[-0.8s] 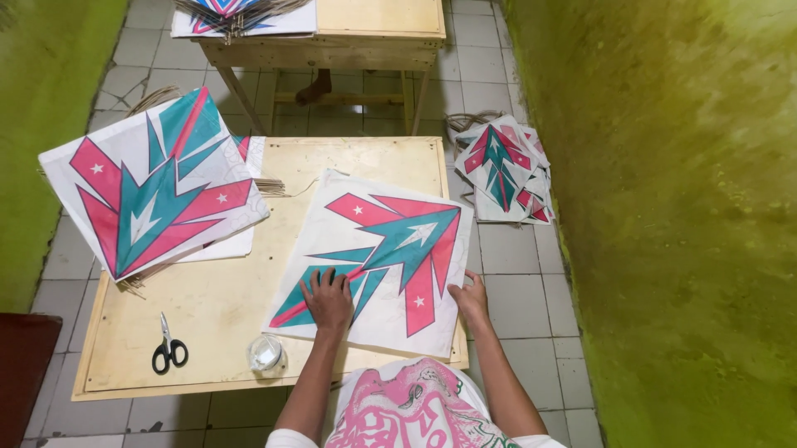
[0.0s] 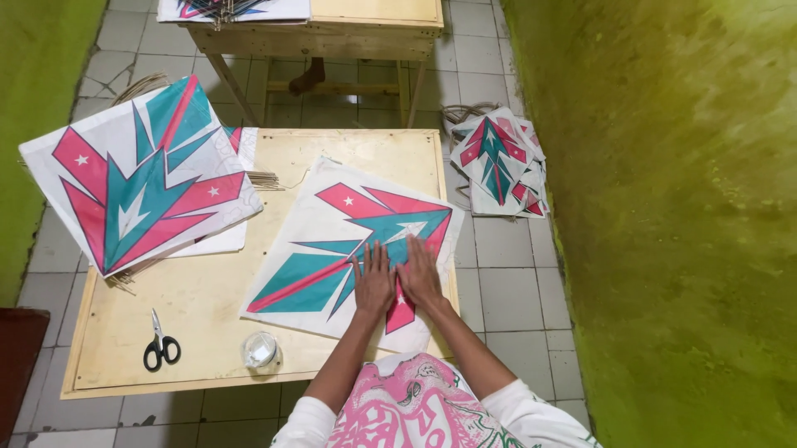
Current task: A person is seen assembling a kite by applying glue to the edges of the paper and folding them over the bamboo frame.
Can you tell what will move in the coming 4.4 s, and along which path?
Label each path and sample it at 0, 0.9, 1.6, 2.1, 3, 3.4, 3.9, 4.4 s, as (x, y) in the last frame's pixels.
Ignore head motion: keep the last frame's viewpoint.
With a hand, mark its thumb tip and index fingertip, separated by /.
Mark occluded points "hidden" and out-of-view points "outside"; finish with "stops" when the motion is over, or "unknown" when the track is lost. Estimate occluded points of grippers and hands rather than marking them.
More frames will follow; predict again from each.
left hand: (394, 267)/(384, 246) (386, 279)/(372, 251) (372, 279)/(359, 252) (374, 277)/(359, 253) (374, 276)/(357, 254) (375, 275)/(357, 253) (392, 270)/(380, 242) (395, 273)/(381, 244)
right hand: (397, 261)/(406, 235) (375, 263)/(383, 235) (363, 269)/(368, 240) (367, 271)/(369, 244) (367, 273)/(368, 245) (367, 268)/(372, 240) (375, 262)/(384, 229) (381, 262)/(390, 231)

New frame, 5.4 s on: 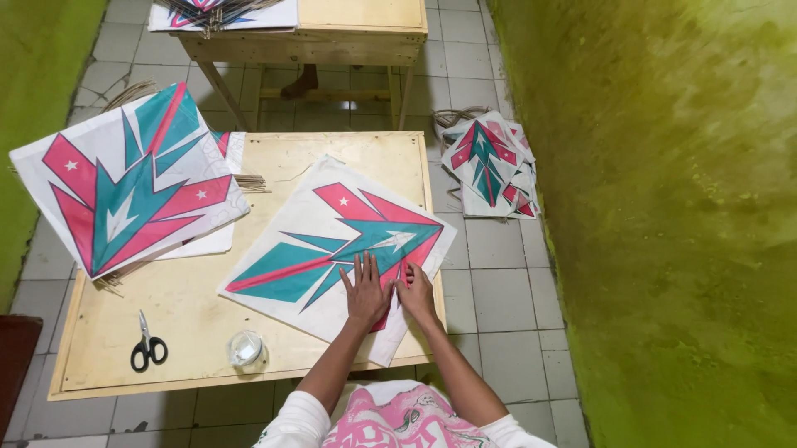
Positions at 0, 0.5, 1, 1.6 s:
left hand: (393, 280)/(375, 256) (392, 347)/(392, 322) (365, 367)/(386, 340) (391, 367)/(391, 363)
right hand: (395, 280)/(408, 262) (411, 279)/(411, 272) (411, 282)/(411, 273) (404, 289)/(404, 280)

